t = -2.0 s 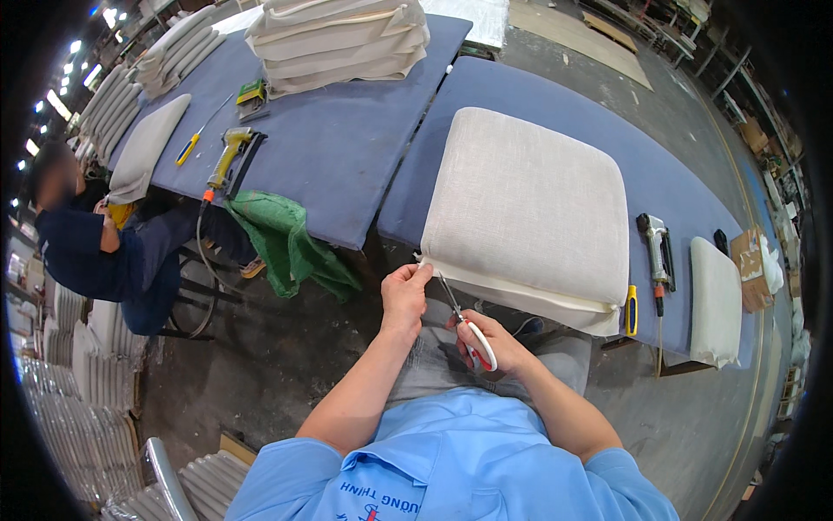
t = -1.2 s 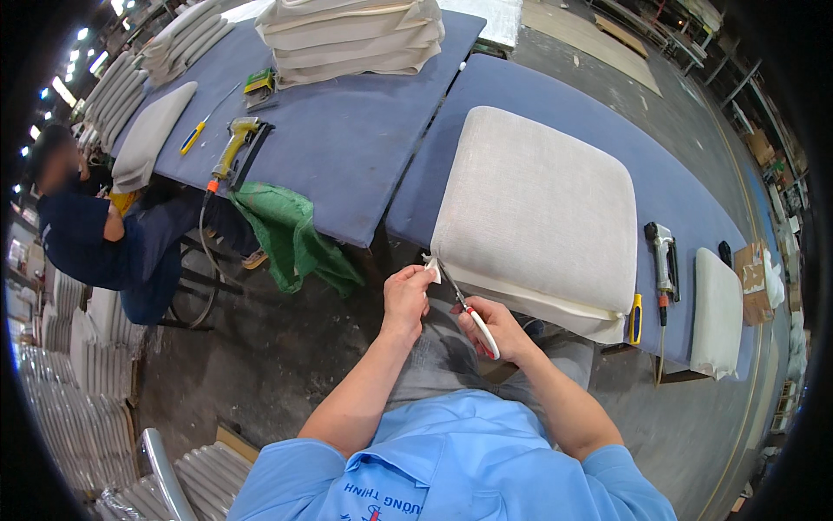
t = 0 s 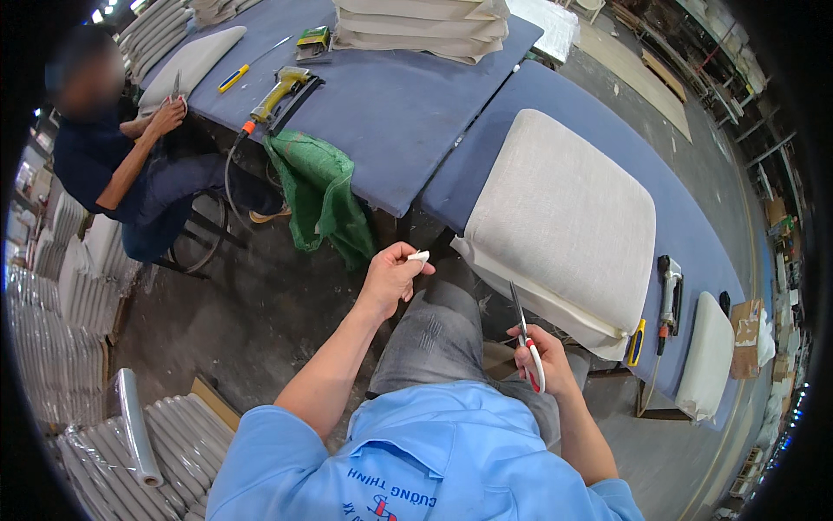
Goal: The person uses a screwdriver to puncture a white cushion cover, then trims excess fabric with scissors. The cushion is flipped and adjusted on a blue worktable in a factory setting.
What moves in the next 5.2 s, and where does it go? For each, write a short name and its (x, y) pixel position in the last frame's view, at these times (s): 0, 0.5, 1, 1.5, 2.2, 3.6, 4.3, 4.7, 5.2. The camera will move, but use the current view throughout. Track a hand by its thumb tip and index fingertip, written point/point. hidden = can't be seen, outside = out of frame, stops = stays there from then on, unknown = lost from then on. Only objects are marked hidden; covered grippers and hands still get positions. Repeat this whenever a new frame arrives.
red and white handled scissors: (526, 341) (532, 334) (528, 295) (526, 294) (520, 280) (516, 279) (607, 332) (634, 250) (518, 341)
large white seat cushion: (564, 228) (564, 228) (558, 214) (557, 211) hidden (557, 205) (567, 216) (565, 221) (576, 224)
left hand: (423, 259)/(420, 258) (455, 249)/(458, 228) (472, 245)/(468, 247) (472, 250)/(470, 251) unknown
right hand: (514, 349)/(509, 334) (518, 346)/(518, 331) (512, 300)/(516, 302) (512, 297)/(518, 304) (502, 278)/(514, 299) (501, 283)/(517, 299) (588, 329)/(608, 321) (623, 249)/(638, 246) (522, 338)/(497, 340)

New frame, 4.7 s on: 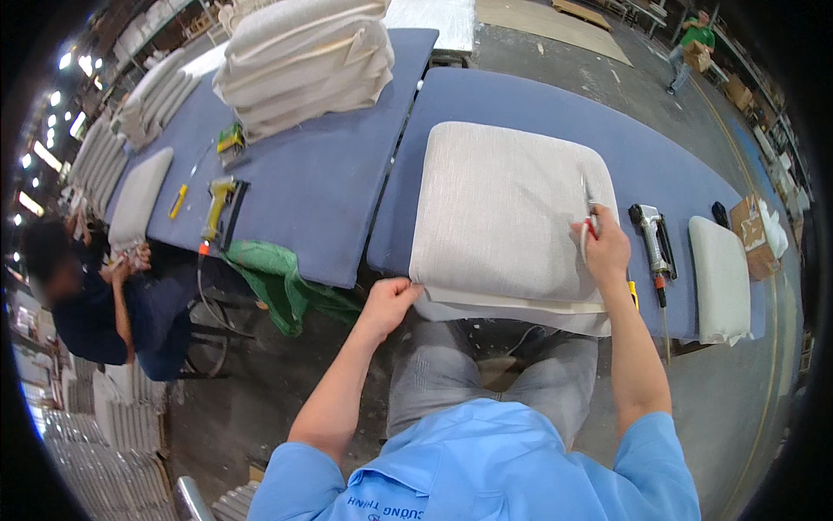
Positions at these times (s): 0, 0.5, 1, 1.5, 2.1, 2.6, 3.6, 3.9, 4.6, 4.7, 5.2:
red and white handled scissors: (590, 218) (494, 360) (422, 371) (410, 360) (409, 357) (408, 343) (410, 333) (407, 353) (493, 381) (503, 387) (638, 301)
small white fabric scrap: hidden hidden hidden hidden hidden (400, 299) (399, 301) (381, 319) hidden hidden hidden
left hand: (418, 295)/(422, 294) (409, 307)/(407, 315) (403, 307)/(399, 319) (401, 306)/(399, 318) (398, 305)/(397, 317) (400, 307)/(399, 318) (399, 306)/(397, 319) (384, 323)/(383, 333) (277, 267)/(287, 270) (287, 278)/(292, 277) (368, 257)/(365, 243)
right hand: (577, 222)/(593, 211) (494, 359)/(476, 365) (419, 357)/(404, 378) (400, 348)/(396, 369) (398, 353)/(399, 371) (395, 338)/(397, 355) (398, 325)/(398, 343) (393, 357)/(400, 365) (482, 404)/(492, 382) (486, 407)/(499, 380) (624, 310)/(642, 303)

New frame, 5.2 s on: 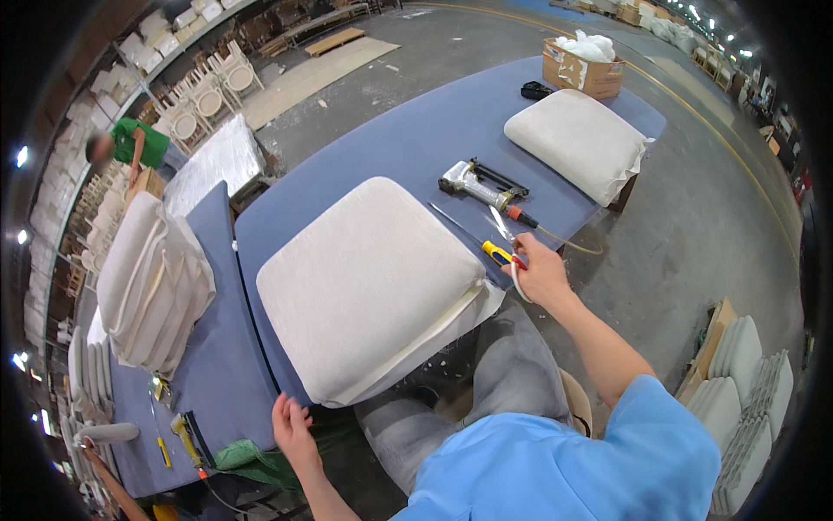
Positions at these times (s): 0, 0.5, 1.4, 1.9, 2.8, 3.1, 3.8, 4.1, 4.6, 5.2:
red and white handled scissors: (512, 247) (500, 255) (487, 328) (459, 306) (485, 360) (485, 356) (483, 348) (474, 355) (476, 295) (485, 305)
large white seat cushion: (374, 289) (370, 291) (405, 262) (405, 262) (374, 276) (403, 262) (416, 255) (417, 257) (402, 264) (409, 266)
yellow and blue screwdriver: (487, 246) (494, 216) stops
left hand: (290, 405)/(284, 394) (288, 346)/(299, 351) (355, 350)/(360, 351) (451, 376)/(462, 381) (466, 332)/(478, 334) (472, 308)/(481, 309) (453, 313)/(479, 305) (462, 317)/(473, 312) (463, 326)/(475, 319) (452, 310)/(468, 312)
right hand: (507, 267)/(517, 245) (491, 269)/(499, 246) (476, 339)/(482, 322) (450, 322)/(460, 301) (492, 356)/(468, 368) (488, 352)/(465, 369) (484, 340)/(462, 363) (473, 347)/(454, 370) (477, 302)/(483, 284) (479, 313)/(487, 299)

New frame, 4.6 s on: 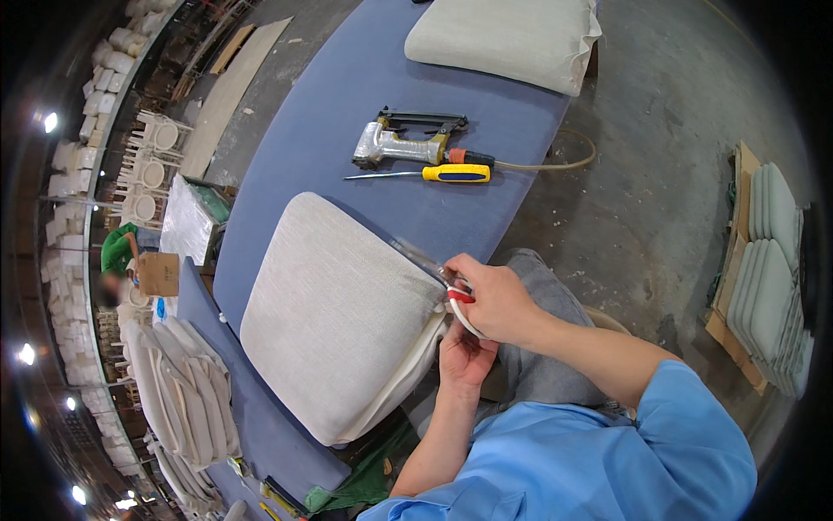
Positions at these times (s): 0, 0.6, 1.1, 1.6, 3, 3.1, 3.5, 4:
red and white handled scissors: (450, 287) (468, 289) (463, 372) (450, 362) (443, 357) (448, 358) (443, 356) (451, 362)
large white seat cushion: (338, 314) (343, 318) (348, 323) (351, 325) (357, 323) stops
left hand: (457, 312)/(469, 295) (436, 304)/(453, 301) (450, 301)/(458, 295) (454, 305)/(462, 299) stops
right hand: (454, 294)/(454, 267) (463, 303)/(468, 280) (457, 375)/(463, 398) (439, 356)/(437, 378) (436, 345)/(426, 371) (440, 344)/(430, 372) (436, 346)/(421, 362) (451, 353)/(437, 382)

